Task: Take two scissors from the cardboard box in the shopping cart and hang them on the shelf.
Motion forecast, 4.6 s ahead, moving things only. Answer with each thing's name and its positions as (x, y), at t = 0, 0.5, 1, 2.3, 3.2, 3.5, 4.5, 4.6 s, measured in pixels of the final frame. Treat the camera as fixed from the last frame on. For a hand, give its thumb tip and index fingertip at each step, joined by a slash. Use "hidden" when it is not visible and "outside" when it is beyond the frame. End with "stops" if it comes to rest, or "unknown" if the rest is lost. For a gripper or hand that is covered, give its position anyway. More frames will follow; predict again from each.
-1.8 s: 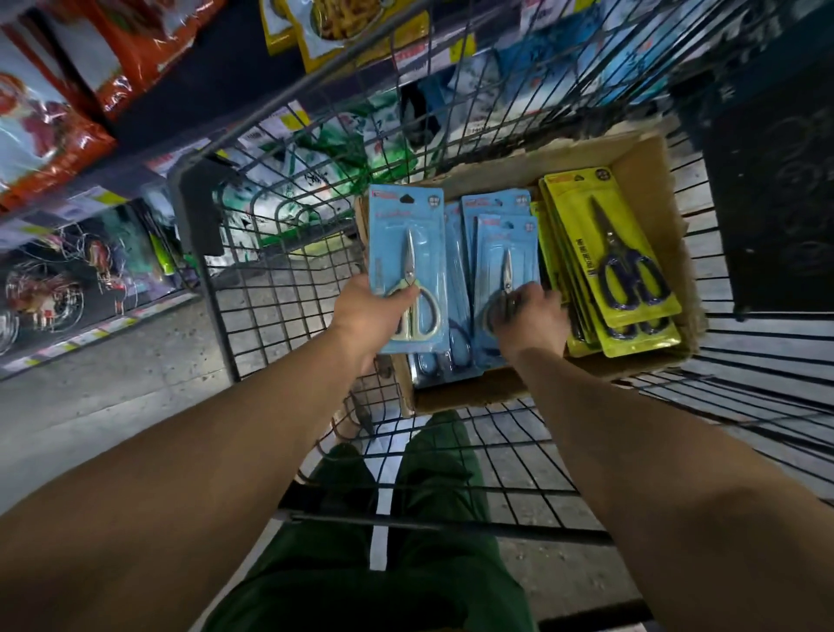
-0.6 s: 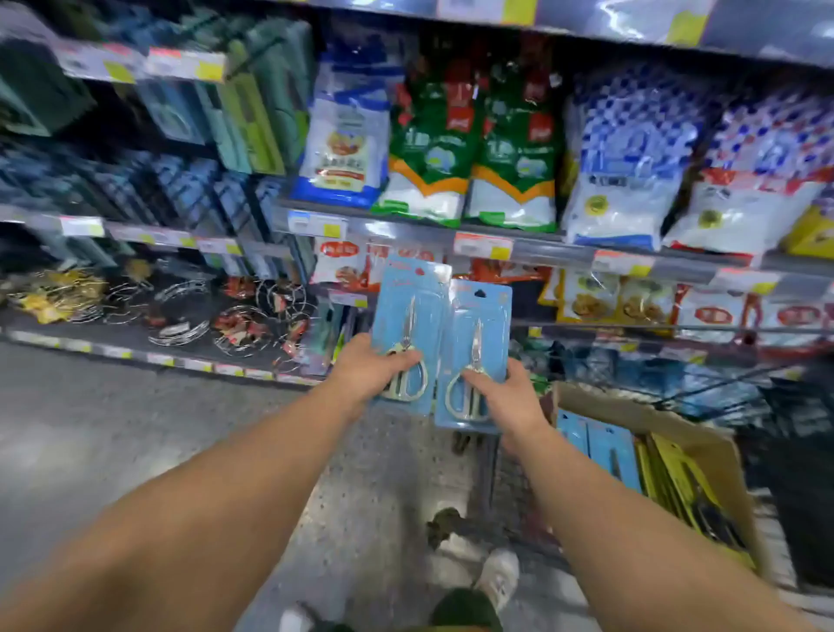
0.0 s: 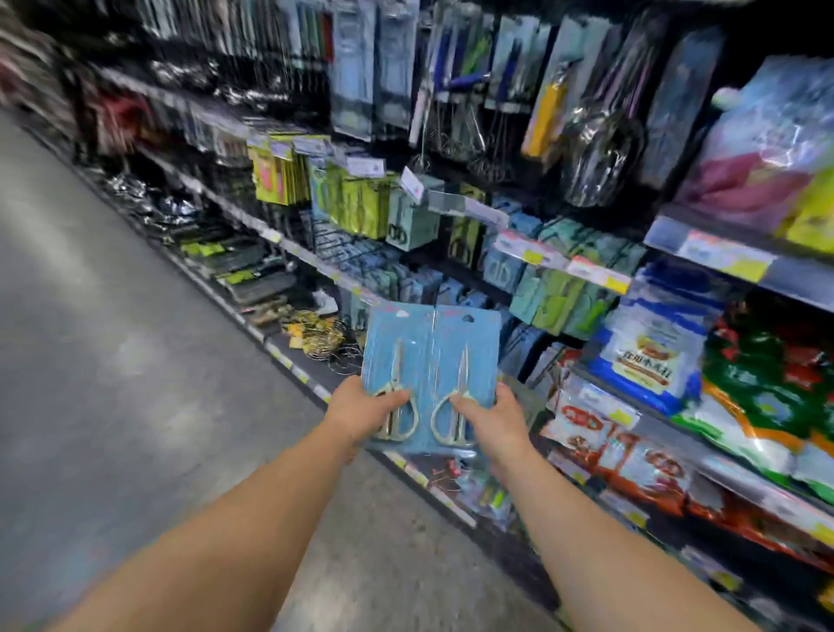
white-handled scissors on blue card: (396, 375) (409, 314) (405, 289) (431, 273) (473, 277) (482, 264) hidden hidden
white-handled scissors on blue card: (464, 378) (456, 320) (460, 289) (483, 243) hidden hidden hidden hidden
left hand: (408, 394)/(397, 393) (421, 323)/(400, 327) (413, 281)/(386, 302) (432, 276)/(424, 280) (467, 282)/(457, 287) (467, 296)/(452, 282) outside outside
right hand: (451, 391)/(468, 379) (448, 316)/(471, 318) (449, 283)/(479, 291) (458, 294)/(459, 299) (468, 307)/(473, 309) (469, 313)/(501, 312) outside outside

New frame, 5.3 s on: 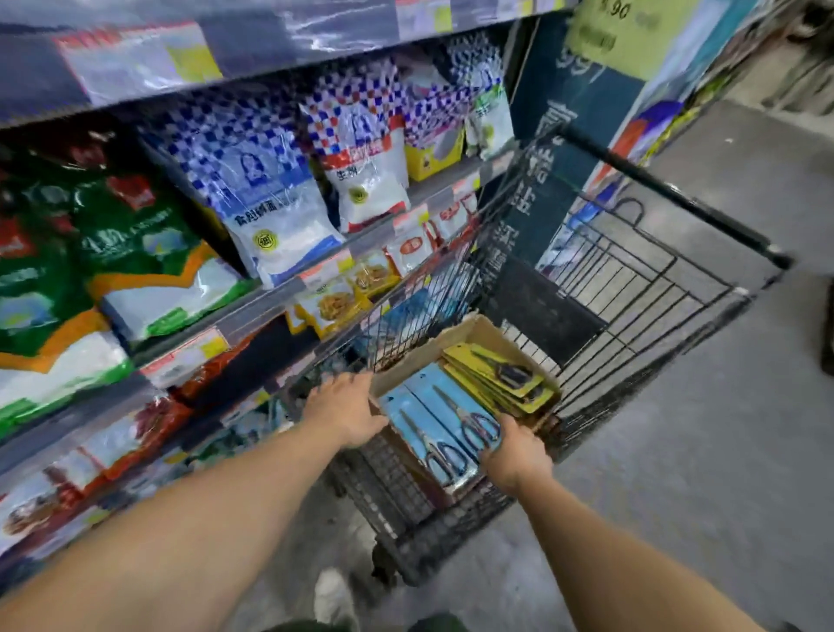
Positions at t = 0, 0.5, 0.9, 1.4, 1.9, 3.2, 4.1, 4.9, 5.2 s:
black-handled scissors on blue card: (425, 438) (425, 438) (425, 438) (433, 424) (419, 412) (392, 436) (384, 429) (270, 405) (69, 620)
black-handled scissors on blue card: hidden hidden hidden hidden hidden (442, 412) (443, 406) (373, 406) (234, 585)
left hand: (392, 413)/(369, 367) (402, 430)/(366, 413) (412, 437)/(379, 426) (425, 427)/(396, 422) (425, 417)/(409, 430) (409, 445)/(393, 451) (400, 441)/(385, 446) (278, 449)/(266, 428) outside
right hand: (481, 450)/(497, 415) (464, 443)/(463, 422) (443, 462)/(447, 443) (458, 435)/(456, 436) (450, 434)/(442, 433) (440, 433)/(465, 409) (442, 435)/(451, 428) (373, 424)/(386, 409) outside/(267, 569)

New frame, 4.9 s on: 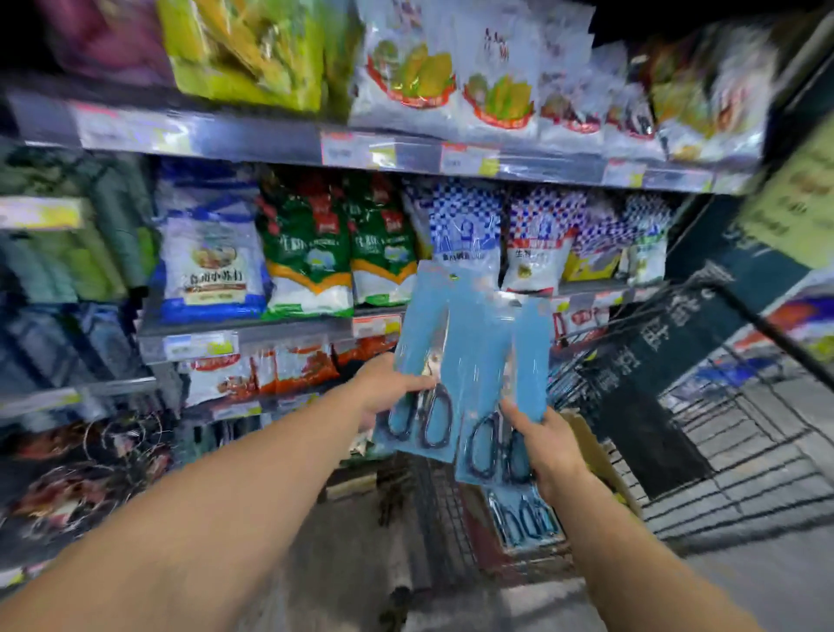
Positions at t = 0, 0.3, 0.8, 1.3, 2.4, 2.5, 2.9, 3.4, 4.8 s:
black-handled scissors on blue card: (437, 361) (341, 382) outside outside outside outside outside outside outside
black-handled scissors on blue card: (506, 387) (422, 412) outside outside outside outside outside hidden hidden
left hand: (441, 381)/(431, 372) (326, 440)/(321, 414) outside outside outside outside outside outside outside
right hand: (500, 399)/(506, 402) (413, 431)/(428, 426) outside outside outside outside outside outside outside

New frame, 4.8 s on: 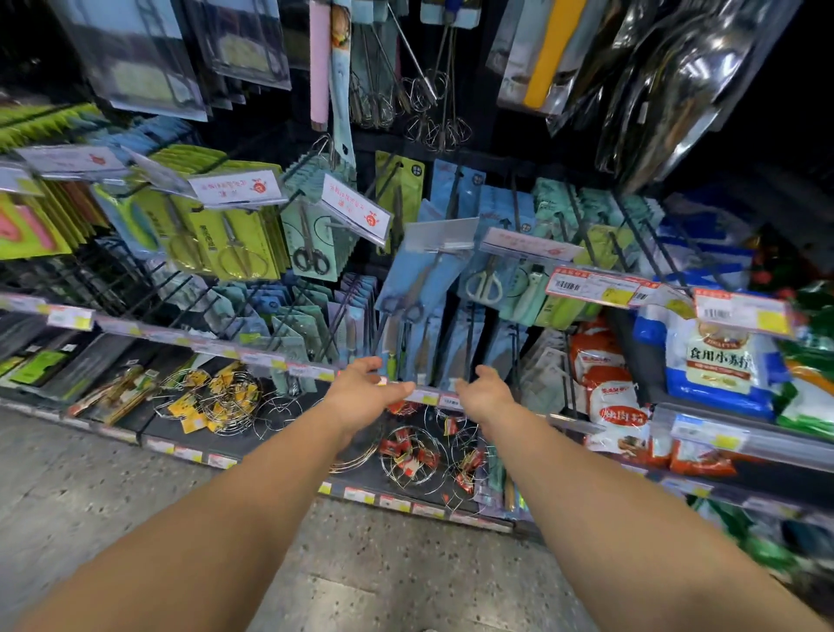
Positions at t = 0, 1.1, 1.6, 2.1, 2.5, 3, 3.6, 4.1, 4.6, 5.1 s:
left hand: (413, 385)/(382, 361) outside outside outside outside outside outside outside outside outside
right hand: (463, 380)/(482, 366) outside outside outside outside outside outside outside outside outside

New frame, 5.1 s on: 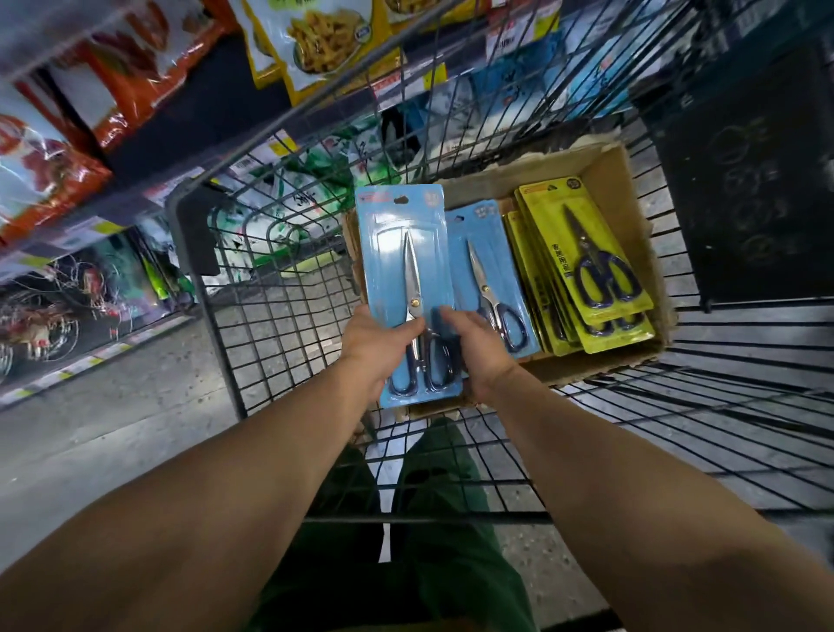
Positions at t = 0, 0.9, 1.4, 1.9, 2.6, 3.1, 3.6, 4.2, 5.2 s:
black-handled scissors on blue card: (410, 295) (374, 307) (197, 335) outside outside outside outside outside outside
black-handled scissors on blue card: hidden (471, 310) (177, 489) outside outside outside outside outside outside
left hand: (425, 319)/(395, 308) (387, 334)/(360, 319) (201, 388)/(197, 353) outside outside outside outside outside outside
right hand: (433, 312)/(435, 320) (461, 330)/(492, 320) (291, 399)/(358, 373) outside/(52, 527) outside outside outside outside outside

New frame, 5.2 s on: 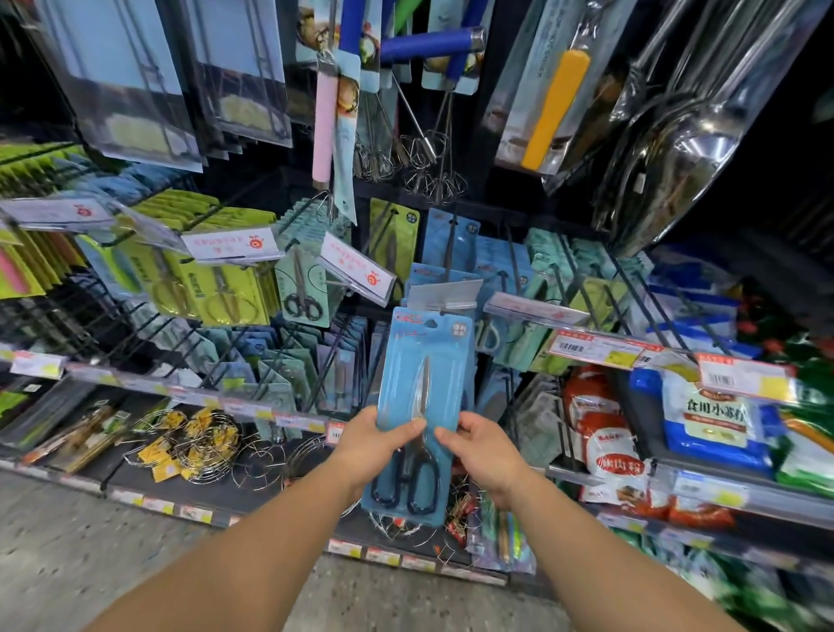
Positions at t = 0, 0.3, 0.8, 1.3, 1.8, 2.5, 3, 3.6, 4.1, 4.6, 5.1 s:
black-handled scissors on blue card: (422, 414) (427, 400) (432, 357) (432, 357) (432, 357) hidden hidden hidden hidden hidden hidden
left hand: (428, 427)/(411, 421) (442, 402)/(416, 411) (420, 419)/(378, 396) (462, 448)/(448, 400) (765, 602)/(732, 520) outside outside outside outside outside outside
right hand: (434, 430)/(428, 422) (443, 411)/(438, 409) (451, 402)/(479, 385) (492, 459)/(525, 417) (802, 625)/outside outside outside outside outside outside outside

